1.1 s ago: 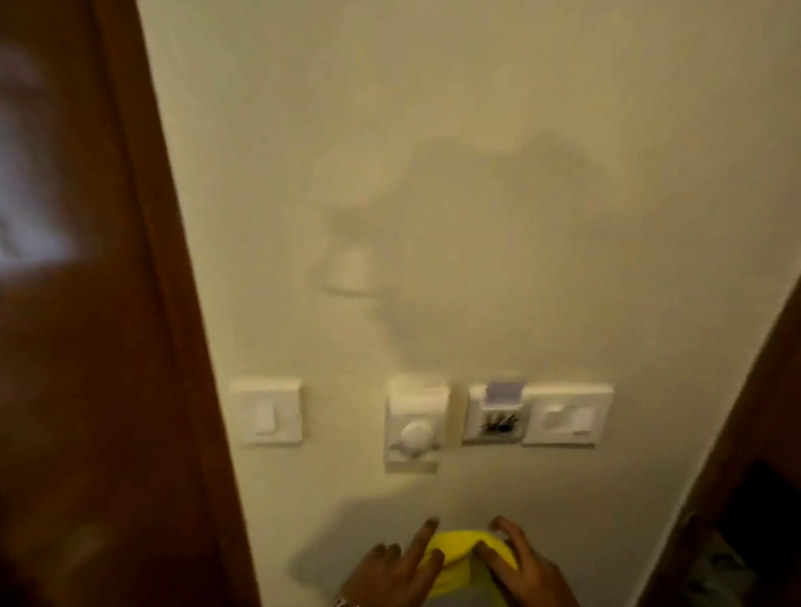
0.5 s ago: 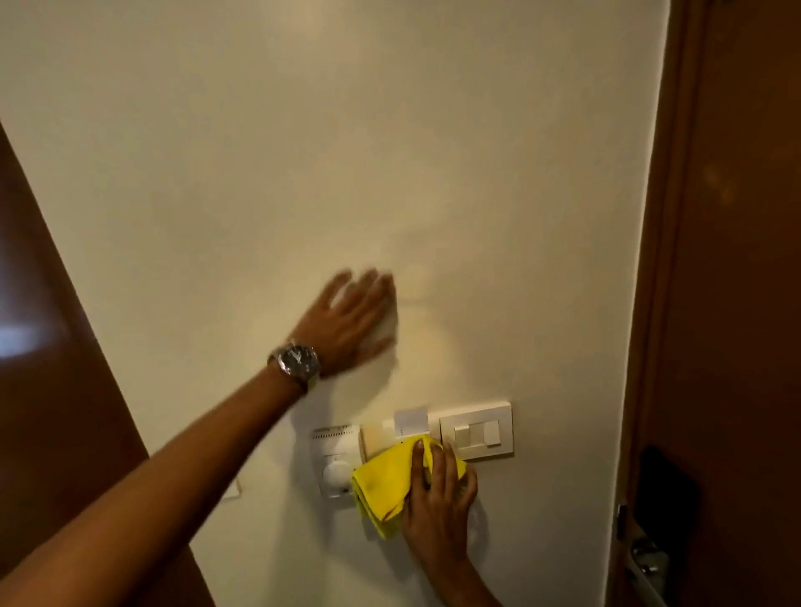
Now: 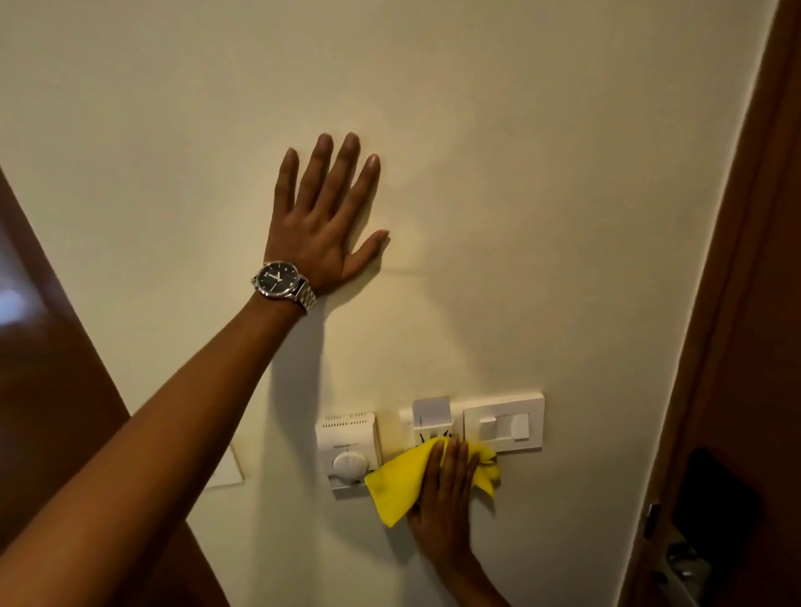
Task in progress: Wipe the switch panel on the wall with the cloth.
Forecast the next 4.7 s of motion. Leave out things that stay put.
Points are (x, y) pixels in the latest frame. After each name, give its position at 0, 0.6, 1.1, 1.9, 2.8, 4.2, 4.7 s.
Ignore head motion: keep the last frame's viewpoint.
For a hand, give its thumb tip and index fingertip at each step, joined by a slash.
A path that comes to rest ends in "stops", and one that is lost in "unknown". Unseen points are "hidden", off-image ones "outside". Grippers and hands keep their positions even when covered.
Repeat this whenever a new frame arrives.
yellow cloth: (413, 476) (430, 483) (420, 462) (410, 464) (391, 470) (417, 465) (417, 470)
right hand: (416, 472)/(445, 434) (428, 478)/(455, 438) (416, 453)/(456, 419) (423, 459)/(428, 420) (406, 457)/(435, 426) (410, 466)/(445, 422) (426, 464)/(439, 426)

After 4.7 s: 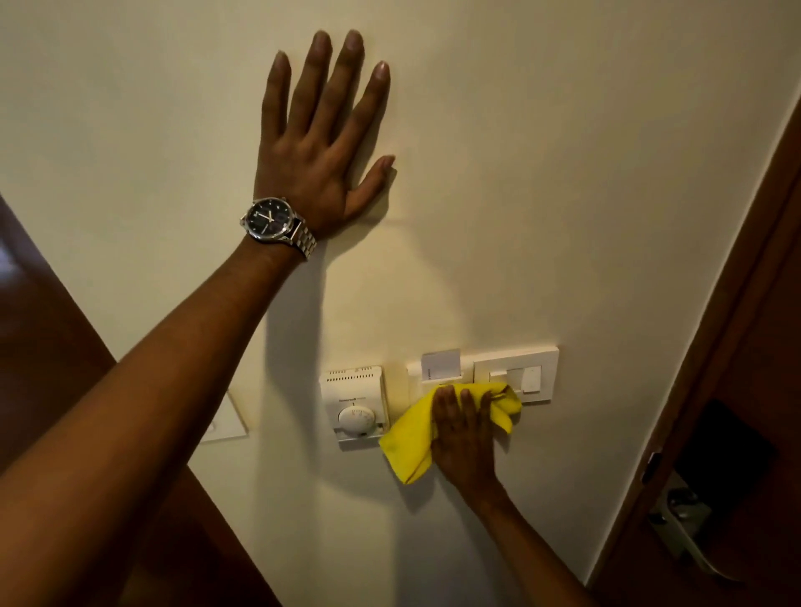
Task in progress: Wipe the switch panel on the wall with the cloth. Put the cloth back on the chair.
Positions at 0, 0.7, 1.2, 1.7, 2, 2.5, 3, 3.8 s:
yellow cloth: (425, 426) (395, 432) (409, 428) (455, 421) (450, 437) outside outside outside
left hand: (384, 145)/(366, 58) (386, 143)/(367, 59) (384, 141)/(361, 63) (395, 161)/(361, 75) (407, 499)/(394, 463) outside outside outside
right hand: (434, 419)/(449, 381) (401, 415)/(433, 378) (403, 422)/(432, 383) (426, 426)/(492, 386) (473, 435)/(477, 407) outside outside outside

